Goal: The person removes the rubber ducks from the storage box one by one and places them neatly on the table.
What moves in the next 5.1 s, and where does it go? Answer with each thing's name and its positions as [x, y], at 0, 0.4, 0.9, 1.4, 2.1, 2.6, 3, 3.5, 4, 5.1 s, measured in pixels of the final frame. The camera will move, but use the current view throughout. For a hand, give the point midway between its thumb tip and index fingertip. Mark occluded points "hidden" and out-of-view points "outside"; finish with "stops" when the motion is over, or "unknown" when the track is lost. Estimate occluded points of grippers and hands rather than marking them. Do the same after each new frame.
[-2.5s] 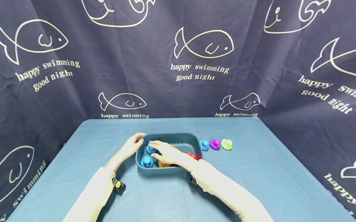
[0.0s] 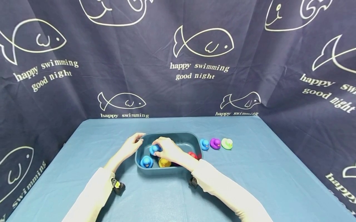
blue rubber duck: [155, 150] [158, 148] [164, 150] [172, 147] [183, 144] [190, 141] [195, 140] [199, 139] [205, 139] [218, 139]
right hand: [155, 151] [158, 148] [164, 149] [174, 147] [185, 144] [192, 141] [198, 139] [203, 138] [209, 138] [222, 138]

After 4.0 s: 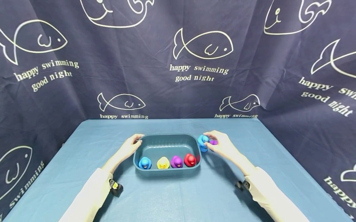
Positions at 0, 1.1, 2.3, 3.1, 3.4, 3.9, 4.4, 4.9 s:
blue rubber duck: [204, 141] [217, 141] [229, 141] [236, 142] [237, 143] [237, 145] stops
right hand: [208, 140] [221, 139] [234, 139] [242, 140] [243, 142] [243, 143] [243, 145] [243, 146]

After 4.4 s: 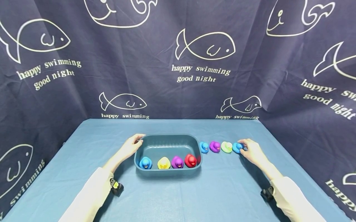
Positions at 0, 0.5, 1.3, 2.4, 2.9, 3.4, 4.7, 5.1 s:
right hand: [244, 146] [244, 147] [243, 146] [241, 141] [232, 141] [223, 142] [199, 151] [193, 155]

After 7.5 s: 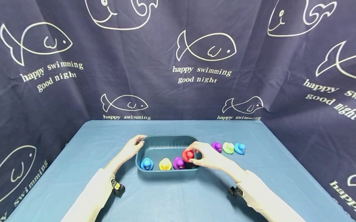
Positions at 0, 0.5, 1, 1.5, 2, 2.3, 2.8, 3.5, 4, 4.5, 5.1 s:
red rubber duck: [188, 155] [191, 156] [196, 155] [201, 153] [206, 152] [209, 153] [211, 158] [209, 161] stops
right hand: [192, 157] [195, 158] [201, 155] [205, 154] [212, 153] [215, 153] [216, 159] [214, 162] [214, 163] [213, 162] [213, 160]

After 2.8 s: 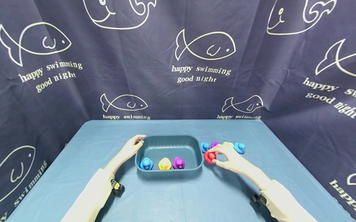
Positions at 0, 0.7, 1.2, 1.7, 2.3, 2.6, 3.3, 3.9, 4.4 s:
right hand: [215, 158] [214, 162] [214, 162] [213, 162] [213, 159] [212, 156] [199, 154] [188, 158] [181, 162]

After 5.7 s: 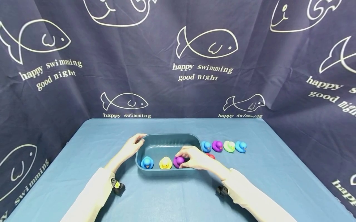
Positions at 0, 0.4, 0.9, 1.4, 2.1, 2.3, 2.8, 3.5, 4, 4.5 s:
purple rubber duck: [179, 162] [178, 162] [178, 161] [183, 156] [189, 154] [192, 154] [198, 154] [206, 154] [213, 154] [218, 155]
right hand: [181, 163] [180, 163] [180, 162] [185, 158] [193, 156] [195, 155] [201, 155] [210, 155] [218, 156] [223, 157]

